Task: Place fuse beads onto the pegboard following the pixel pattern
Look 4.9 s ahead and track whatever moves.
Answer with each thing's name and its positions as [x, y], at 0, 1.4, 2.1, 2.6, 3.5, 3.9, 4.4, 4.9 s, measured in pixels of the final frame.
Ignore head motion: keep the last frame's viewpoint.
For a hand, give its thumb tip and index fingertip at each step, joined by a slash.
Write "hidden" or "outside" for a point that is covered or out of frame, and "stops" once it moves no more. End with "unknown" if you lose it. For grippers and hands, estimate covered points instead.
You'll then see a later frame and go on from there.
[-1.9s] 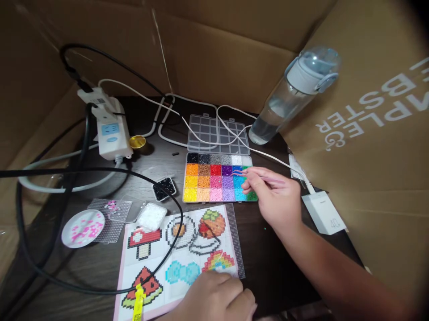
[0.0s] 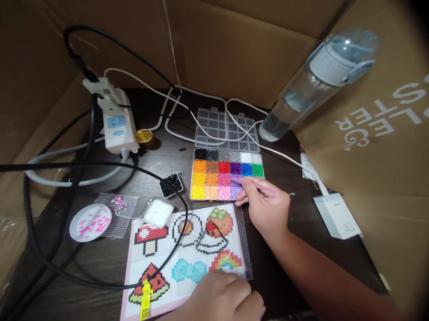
pink tweezers: [253, 185] [252, 185] [254, 186] [299, 184] [298, 193] [279, 207] [275, 199] [252, 172]
left hand: [257, 295]/[247, 312] [261, 297]/[249, 312] [261, 296]/[249, 311] [260, 296]/[250, 308] [261, 302]/[252, 317] [262, 310]/[251, 319] [259, 302]/[251, 309] [263, 304]/[248, 305]
right hand: [242, 178]/[238, 180] [240, 180]/[236, 181] [243, 179]/[239, 181] [289, 177]/[280, 177] [301, 184]/[291, 188] [286, 201]/[274, 200] [271, 198]/[264, 193] [237, 169]/[235, 165]

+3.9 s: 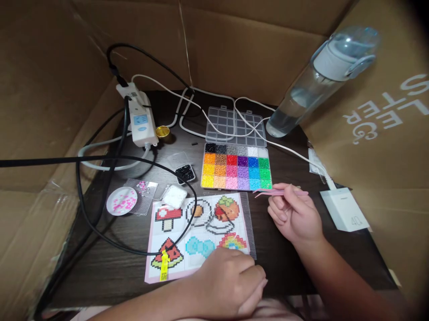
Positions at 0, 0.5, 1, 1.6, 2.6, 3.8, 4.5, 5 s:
pink tweezers: [280, 192] [277, 185] [256, 161] [253, 163] [249, 163] stops
left hand: [262, 279]/[253, 287] [259, 273]/[253, 281] [263, 274]/[250, 277] stops
right hand: [286, 186]/[276, 187] [272, 183]/[267, 180] [243, 158]/[241, 155] [239, 161]/[238, 160] stops

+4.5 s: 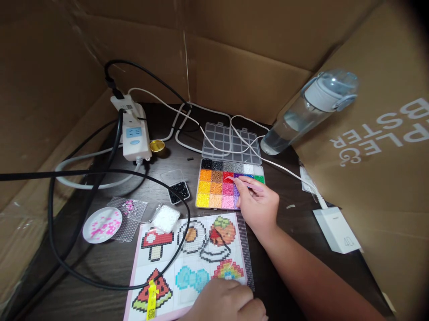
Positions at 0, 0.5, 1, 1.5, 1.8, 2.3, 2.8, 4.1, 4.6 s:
pink tweezers: [246, 183] [246, 183] [246, 183] [272, 210] [259, 243] [251, 239] stops
left hand: [268, 313]/[249, 318] [268, 312]/[250, 317] [266, 310]/[251, 317] [266, 318]/outside [266, 320]/outside [263, 311]/outside [265, 314]/outside [266, 316]/outside [223, 281]/[208, 233]
right hand: [235, 180]/[236, 179] [235, 181]/[236, 179] [236, 180]/[237, 179] [257, 206]/[256, 205] [246, 244]/[240, 245] [240, 240]/[234, 241] [238, 241]/[232, 240] [240, 238]/[235, 240] [241, 245]/[236, 246]

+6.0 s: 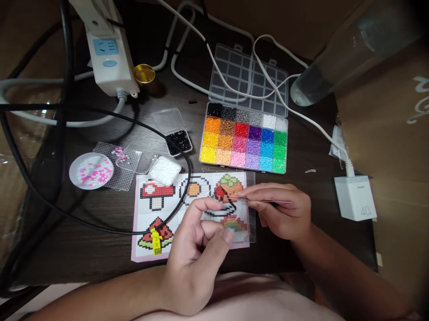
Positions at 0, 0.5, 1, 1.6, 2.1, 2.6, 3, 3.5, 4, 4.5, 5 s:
pink tweezers: [263, 200] [260, 199] [260, 199] [261, 199] [260, 200] [260, 199] [260, 199] [314, 170] [318, 139] [275, 134] [278, 130]
left hand: [224, 225]/[220, 214] [244, 236]/[225, 254] [246, 236]/[225, 255] [246, 235]/[226, 252] [246, 236]/[227, 253] [246, 235]/[228, 253] [246, 237]/[227, 254] [250, 245]/[225, 257] [263, 285]/[260, 273] [253, 263]/[264, 253] [261, 269]/[266, 256]
right hand: [250, 201]/[243, 201] [247, 201]/[240, 201] [247, 200]/[240, 200] [247, 201]/[240, 201] [246, 202]/[240, 201] [246, 201]/[238, 200] [247, 201]/[242, 200] [312, 168]/[305, 159] [319, 124]/[300, 128] [260, 130]/[257, 128] [262, 125]/[261, 118]

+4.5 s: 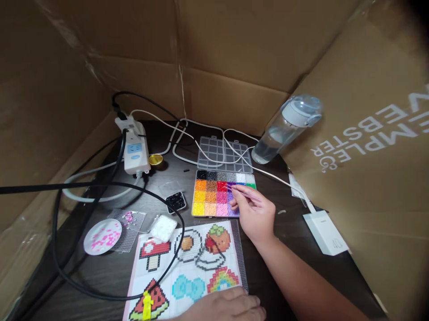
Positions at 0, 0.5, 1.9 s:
pink tweezers: [244, 192] [244, 189] [259, 209]
left hand: outside/[265, 313] outside/[268, 317] [226, 244]/[200, 204]
right hand: [234, 190]/[232, 188] [234, 187]/[234, 182] [245, 208]/[243, 202]

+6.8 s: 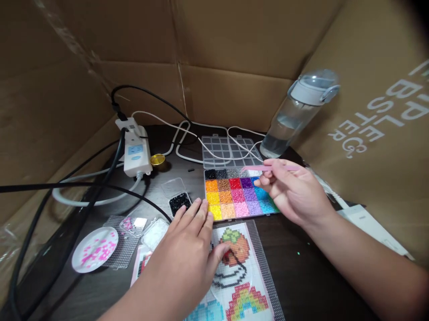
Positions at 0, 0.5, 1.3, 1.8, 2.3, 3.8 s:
pink tweezers: [271, 168] [273, 169] [260, 177] [259, 179] [258, 180] [260, 172]
right hand: [275, 161]/[268, 164] [268, 168]/[265, 167] [256, 177]/[252, 176] [250, 181]/[244, 179] [248, 182]/[243, 180] [256, 172]/[254, 170]

